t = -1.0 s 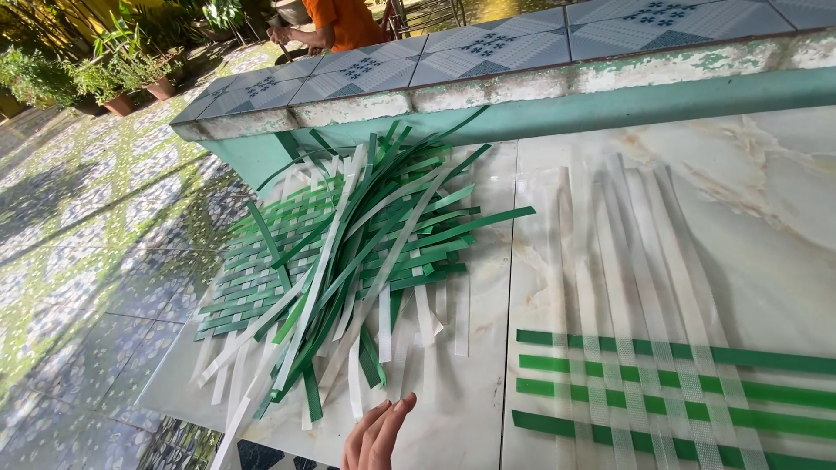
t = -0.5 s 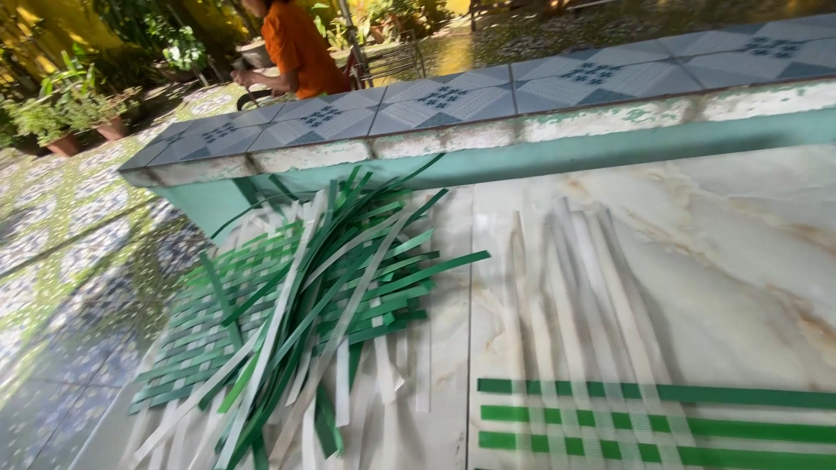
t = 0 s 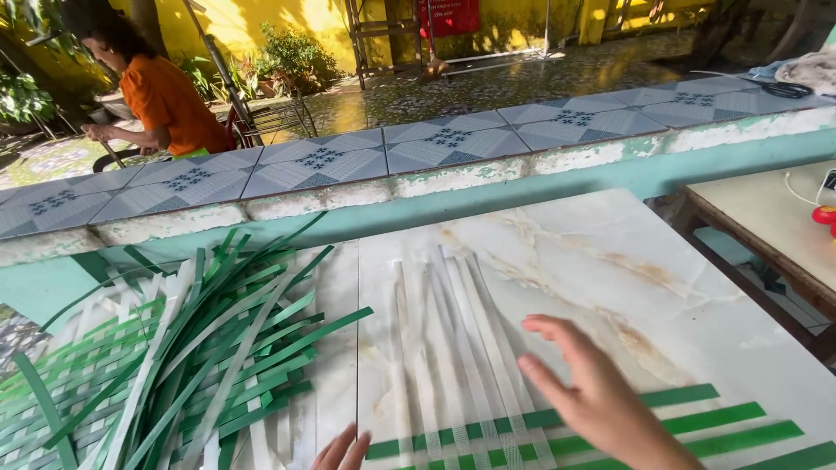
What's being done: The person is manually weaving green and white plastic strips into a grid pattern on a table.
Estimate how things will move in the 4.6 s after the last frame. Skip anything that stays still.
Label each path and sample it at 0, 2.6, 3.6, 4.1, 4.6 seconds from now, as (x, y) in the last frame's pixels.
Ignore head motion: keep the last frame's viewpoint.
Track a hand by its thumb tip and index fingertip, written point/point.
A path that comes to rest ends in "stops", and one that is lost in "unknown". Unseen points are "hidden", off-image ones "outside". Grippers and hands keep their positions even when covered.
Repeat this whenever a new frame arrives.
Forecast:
left hand: outside/(370, 434) outside/(401, 438) (457, 460)/(440, 430) unknown
right hand: (520, 363)/(521, 321) outside/(523, 428) outside/(516, 415) (528, 437)/(517, 415) (518, 450)/(517, 415)

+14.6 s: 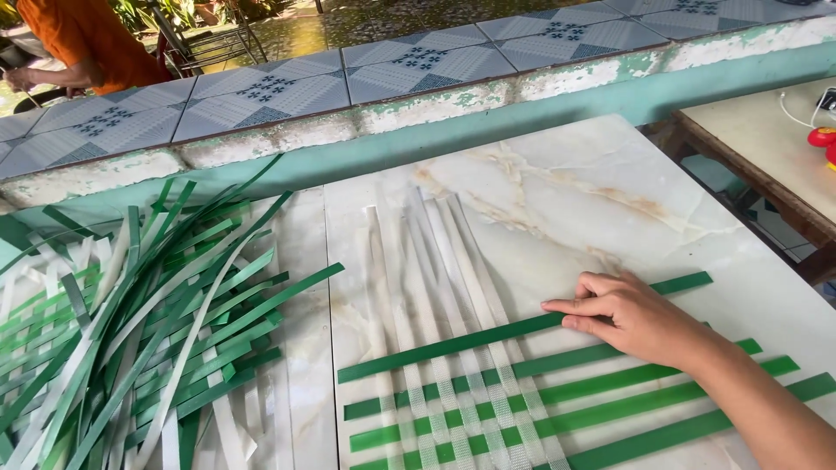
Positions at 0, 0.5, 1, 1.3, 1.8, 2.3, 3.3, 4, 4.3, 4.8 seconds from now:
dark green plastic strip: (525, 326) (718, 457) (631, 462) (691, 278) (648, 298) (633, 291) (624, 272) (607, 277) stops
right hand: (569, 324)/(543, 306) (736, 443)/(699, 414) (638, 454)/(670, 433) (644, 275)/(687, 309) (570, 292)/(617, 300) (570, 297)/(608, 309) (528, 292)/(569, 299) (531, 299)/(571, 305) (533, 297)/(568, 304) (533, 291)/(566, 302)

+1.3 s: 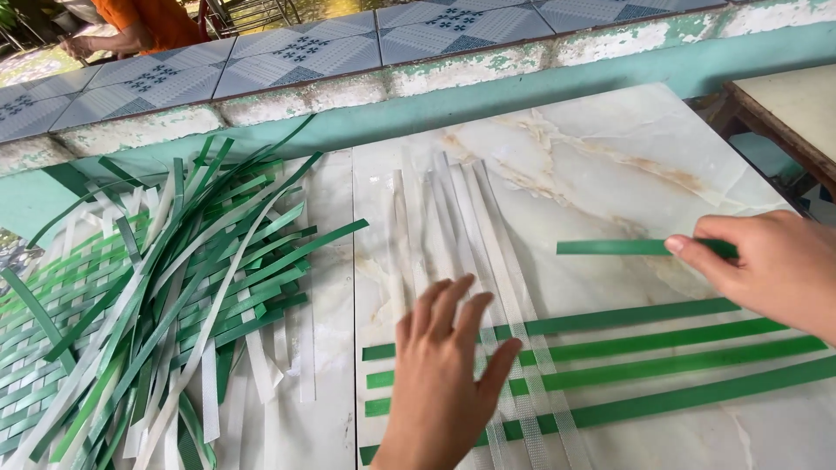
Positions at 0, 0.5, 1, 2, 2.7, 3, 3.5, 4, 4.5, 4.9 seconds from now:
dark green plastic strip: (725, 248) (677, 269) (662, 261) (654, 241) (636, 245) (640, 245) (641, 246) (639, 259) (634, 269) (624, 275)
left hand: (517, 341)/(491, 299) (550, 344)/(511, 314) (546, 349)/(511, 323) (550, 353)/(487, 267) (549, 356)/(473, 264) (549, 356)/(471, 264) (549, 355)/(471, 263) (548, 352)/(464, 260) (540, 342)/(439, 256) (466, 295)/(432, 257)
right hand: (674, 243)/(717, 279) (595, 260)/(644, 270) (595, 265)/(633, 279) (553, 256)/(594, 267) (556, 264)/(595, 272) (558, 263)/(592, 272) (558, 257)/(590, 270) (545, 284)/(565, 286) (520, 302)/(516, 276) (508, 332)/(487, 305)

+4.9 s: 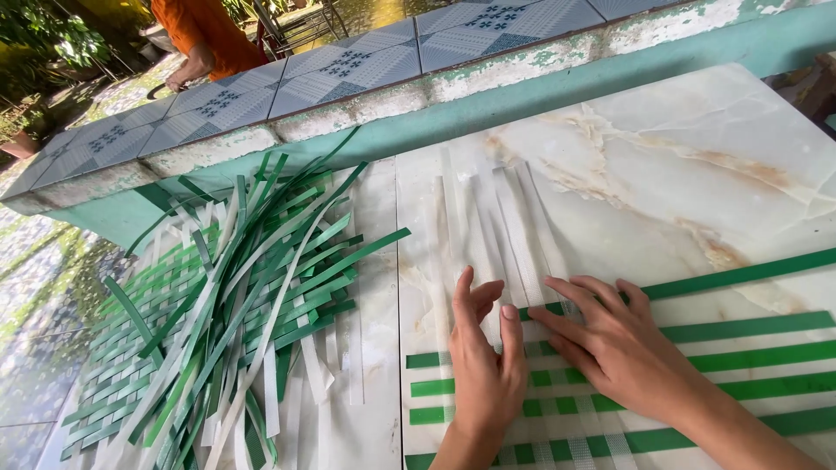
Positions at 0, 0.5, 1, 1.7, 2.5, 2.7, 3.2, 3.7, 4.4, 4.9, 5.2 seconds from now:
translucent white plastic strip: hidden hidden hidden hidden (483, 288) (486, 288) (496, 294) (502, 297) (507, 296) (505, 301) (505, 303)
left hand: (506, 309)/(471, 269) (478, 264)/(455, 229) (487, 256)/(480, 220) (500, 254)/(474, 230) (496, 247)/(476, 247) (501, 253)/(478, 252) (521, 269)/(469, 219) (533, 310)/(472, 219) (484, 287)/(496, 271) (496, 310)/(492, 276) (491, 297)/(486, 280)
right hand: (554, 344)/(531, 315) (554, 343)/(532, 318) (549, 348)/(535, 323) (551, 350)/(537, 324) (547, 349)/(535, 323) (548, 351)/(532, 319) (609, 297)/(607, 269) (603, 301)/(608, 301) (611, 306)/(602, 304) (600, 301)/(586, 301) (593, 304)/(582, 303)

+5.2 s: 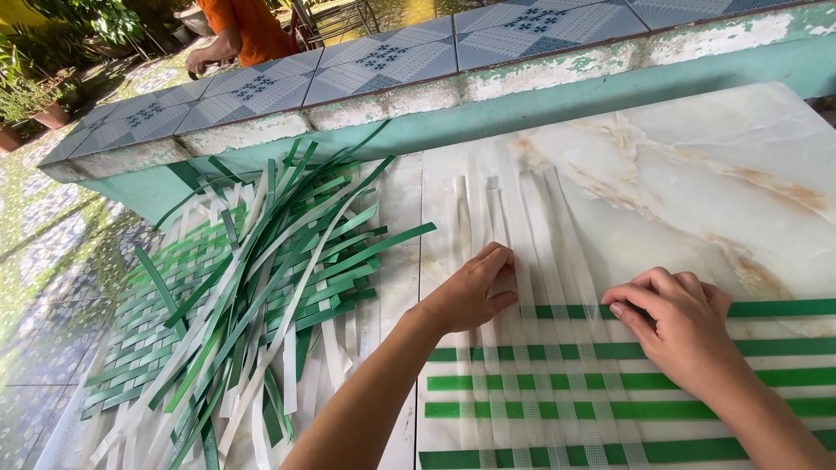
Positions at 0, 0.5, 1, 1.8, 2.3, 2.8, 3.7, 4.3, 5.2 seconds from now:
dark green plastic strip: (718, 309) (720, 309) (714, 310) (715, 306) (707, 307) (701, 306) (715, 307) stops
translucent white plastic strip: hidden hidden hidden hidden hidden hidden (486, 316) (483, 319) (503, 315)
left hand: (514, 296)/(511, 279) (517, 312)/(519, 275) (518, 311)/(520, 274) (517, 311)/(519, 277) (517, 310)/(518, 275) (514, 310)/(518, 272) (477, 240)/(491, 224) (486, 246)/(474, 229) (511, 295)/(499, 275)

